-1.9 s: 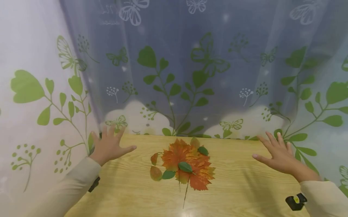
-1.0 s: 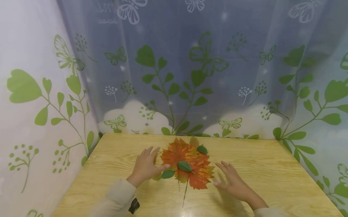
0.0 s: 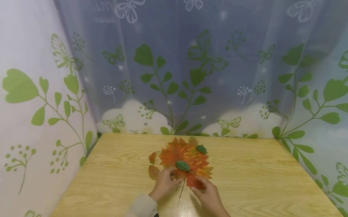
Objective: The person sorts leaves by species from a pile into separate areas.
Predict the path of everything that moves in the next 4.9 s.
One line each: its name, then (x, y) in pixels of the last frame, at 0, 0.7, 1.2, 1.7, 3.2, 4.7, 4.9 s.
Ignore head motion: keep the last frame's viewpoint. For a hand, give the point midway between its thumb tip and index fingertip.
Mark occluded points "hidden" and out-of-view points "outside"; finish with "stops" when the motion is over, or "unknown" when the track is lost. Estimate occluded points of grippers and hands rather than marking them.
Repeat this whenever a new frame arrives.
large orange maple leaf: (176, 154) (175, 154) (176, 154) (178, 154) (178, 154) (179, 152) (180, 149)
right hand: (191, 178) (182, 181) (184, 183) (186, 183) (201, 175) stops

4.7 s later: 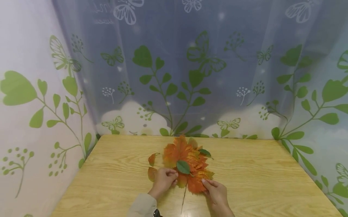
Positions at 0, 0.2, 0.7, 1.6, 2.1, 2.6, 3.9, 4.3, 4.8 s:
large orange maple leaf: (179, 153) (179, 150) (177, 142) (126, 144) (110, 156) stops
large orange maple leaf: (195, 175) (194, 176) (193, 176) (191, 175) (191, 175) (195, 173) (205, 172) stops
broad green leaf: (183, 167) (183, 166) (178, 175) stops
left hand: (178, 171) (177, 170) (172, 160) (123, 162) (107, 172) stops
right hand: (201, 177) (201, 177) (200, 178) (200, 178) (200, 178) (206, 174) (214, 175) (221, 177) (205, 187)

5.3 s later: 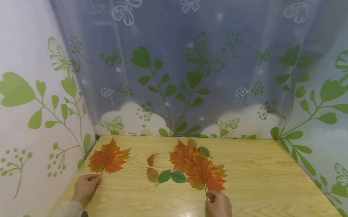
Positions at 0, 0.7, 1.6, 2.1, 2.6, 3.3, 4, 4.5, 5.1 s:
large orange maple leaf: (205, 172) (205, 172) (197, 157) (156, 139) (130, 140) (127, 160) (123, 154) (121, 157) (119, 157)
right hand: (205, 193) (207, 191) (199, 178) (158, 162) (132, 159) (121, 181) (116, 181) (113, 185) (110, 185)

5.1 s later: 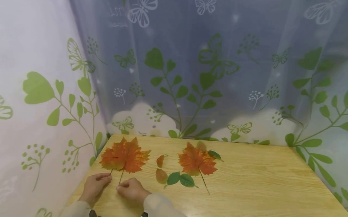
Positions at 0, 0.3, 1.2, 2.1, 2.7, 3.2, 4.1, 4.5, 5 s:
large orange maple leaf: (197, 160) (197, 160) (197, 160) (197, 160) (200, 161) (195, 163) (201, 167) (203, 164) (204, 160)
right hand: (120, 184) (120, 184) (155, 159) (201, 173) (202, 176) (204, 175) (205, 179) (206, 177) (205, 173)

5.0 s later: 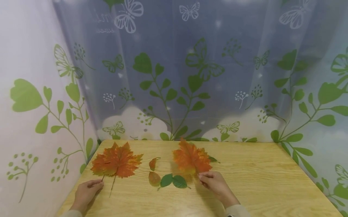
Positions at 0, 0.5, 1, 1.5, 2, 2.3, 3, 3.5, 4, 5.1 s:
large orange maple leaf: (191, 158) (176, 150) (139, 151) (128, 160) (143, 161) (152, 160) (137, 166) (137, 166) (138, 161) (138, 162)
small red-orange leaf: (153, 163) (153, 163) (153, 163) (153, 163) (162, 160) (169, 158) stops
small orange-brown leaf: (154, 179) (154, 179) (154, 179) (154, 179) (159, 177) (160, 178) (163, 179) stops
right hand: (197, 172) (181, 166) (143, 170) (129, 179) (141, 178) (147, 175) (132, 179) (131, 191) (131, 183) (129, 191)

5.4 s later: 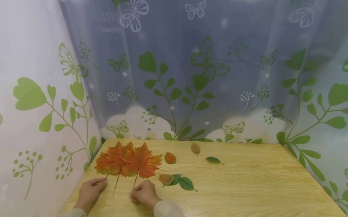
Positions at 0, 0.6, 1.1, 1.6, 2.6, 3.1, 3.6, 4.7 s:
left hand: (111, 177) (111, 177) (111, 177) (111, 177) (110, 177) (111, 177) (122, 169) (186, 173)
right hand: (133, 189) (144, 171) (182, 152) (214, 152) (219, 159) stops

